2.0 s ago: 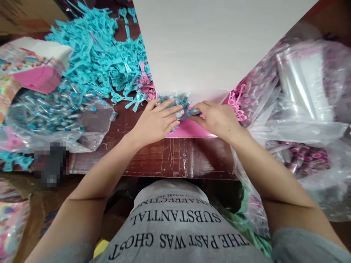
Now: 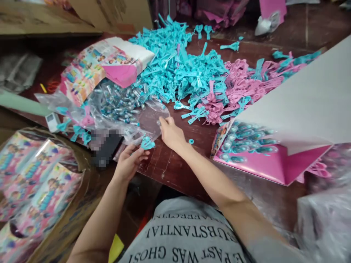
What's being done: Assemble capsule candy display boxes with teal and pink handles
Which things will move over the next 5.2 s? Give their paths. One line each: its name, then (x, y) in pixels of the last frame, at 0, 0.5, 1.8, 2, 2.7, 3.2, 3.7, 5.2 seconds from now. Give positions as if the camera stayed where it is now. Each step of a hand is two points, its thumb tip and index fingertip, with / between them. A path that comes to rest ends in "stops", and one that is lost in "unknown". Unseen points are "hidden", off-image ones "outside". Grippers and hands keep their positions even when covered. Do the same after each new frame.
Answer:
teal plastic handles: (146, 144) (182, 161) (235, 189) (237, 187) (238, 191) (250, 205) (277, 214) hidden
clear candy capsule with teal cap: hidden hidden (241, 179) (246, 179) (251, 189) (263, 202) (310, 226) hidden
clear candy capsule with teal cap: hidden hidden (279, 200) (265, 199) (262, 205) (267, 222) (315, 231) hidden
left hand: (145, 148)/(143, 142) (183, 169)/(184, 161) (244, 198)/(238, 189) (250, 199)/(243, 188) (249, 203)/(244, 196) (263, 226)/(246, 206) (250, 198)/(238, 179) (145, 110)/(135, 101)

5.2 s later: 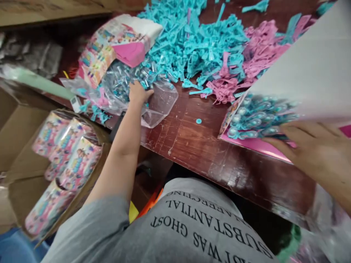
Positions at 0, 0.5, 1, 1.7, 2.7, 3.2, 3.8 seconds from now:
teal plastic handles: hidden (176, 102) (231, 164) (254, 172) (252, 167) (258, 170) (254, 168)
clear candy capsule with teal cap: hidden hidden hidden (277, 178) (263, 161) (268, 161) (270, 166)
clear candy capsule with teal cap: hidden hidden hidden hidden (295, 180) (287, 179) (278, 179)
left hand: (153, 90)/(143, 81) (186, 112)/(182, 111) (244, 178)/(235, 168) (258, 173)/(252, 175) (256, 172)/(246, 171) (272, 180)/(254, 174) (262, 177)/(255, 172)
right hand: (268, 140)/(268, 133) (255, 149)/(268, 133) (238, 177)/(234, 165) (284, 184)/(275, 174) (299, 179)/(285, 174) (306, 187)/(301, 180) (280, 179)/(280, 175)

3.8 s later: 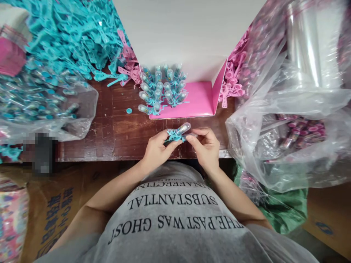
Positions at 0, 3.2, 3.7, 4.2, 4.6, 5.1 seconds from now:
plastic bag of pink capsules: (291, 135) (341, 124) (318, 124) (303, 123) (320, 116) (320, 116)
left hand: (181, 140)/(178, 138) (265, 127)/(262, 116) (240, 100)/(246, 93) (243, 96)/(250, 93) (218, 136)/(227, 134) (206, 138)/(209, 130)

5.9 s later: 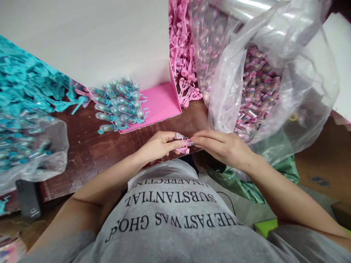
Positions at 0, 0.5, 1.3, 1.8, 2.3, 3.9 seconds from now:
pink plastic handles: (182, 148) (181, 144) (173, 131) (174, 132) (161, 131) (142, 82)
clear candy capsule with pink cap: (190, 142) (188, 145) (178, 121) (183, 123) (173, 121) (139, 73)
clear candy capsule with pink cap: hidden hidden (252, 112) (188, 135) (179, 132) (141, 76)
left hand: (188, 144)/(188, 145) (186, 146)/(187, 147) (184, 135)/(178, 134) (183, 140)/(180, 136) (172, 137)/(171, 131) (119, 98)/(121, 99)
right hand: (201, 145)/(191, 141) (194, 148)/(187, 143) (239, 120)/(242, 111) (193, 139)/(187, 132) (179, 137)/(178, 128) (142, 76)/(147, 81)

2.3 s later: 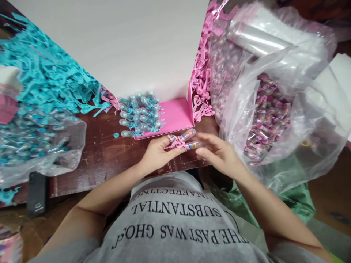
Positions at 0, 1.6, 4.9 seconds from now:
pink plastic handles: (177, 142) (165, 98) (165, 97)
clear candy capsule with pink cap: (188, 134) (163, 89) hidden
clear candy capsule with pink cap: (194, 145) (164, 92) hidden
left hand: (187, 150)/(185, 143) (146, 109)/(144, 110) (88, 125)/(78, 122)
right hand: (195, 150)/(193, 141) (165, 92)/(168, 95) (217, 133)/(219, 118)

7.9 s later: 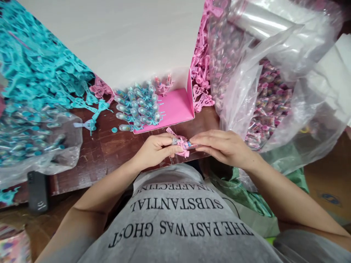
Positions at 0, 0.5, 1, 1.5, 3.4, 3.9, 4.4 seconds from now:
pink plastic handles: (181, 145) (191, 146) (192, 135) (192, 138) (143, 72) (142, 69) (140, 69)
clear candy capsule with pink cap: (190, 145) (199, 146) (199, 126) (201, 130) (149, 60) (147, 56) (145, 56)
left hand: (185, 148)/(186, 152) (190, 149)/(194, 145) (201, 143)/(195, 139) (202, 147)/(196, 145) (153, 79)/(146, 69) (152, 76)/(145, 68) (149, 77)/(143, 71)
right hand: (199, 150)/(188, 143) (202, 147)/(199, 148) (260, 132)/(259, 130) (209, 149)/(202, 142) (171, 85)/(167, 87) (173, 84)/(172, 89) (230, 120)/(225, 114)

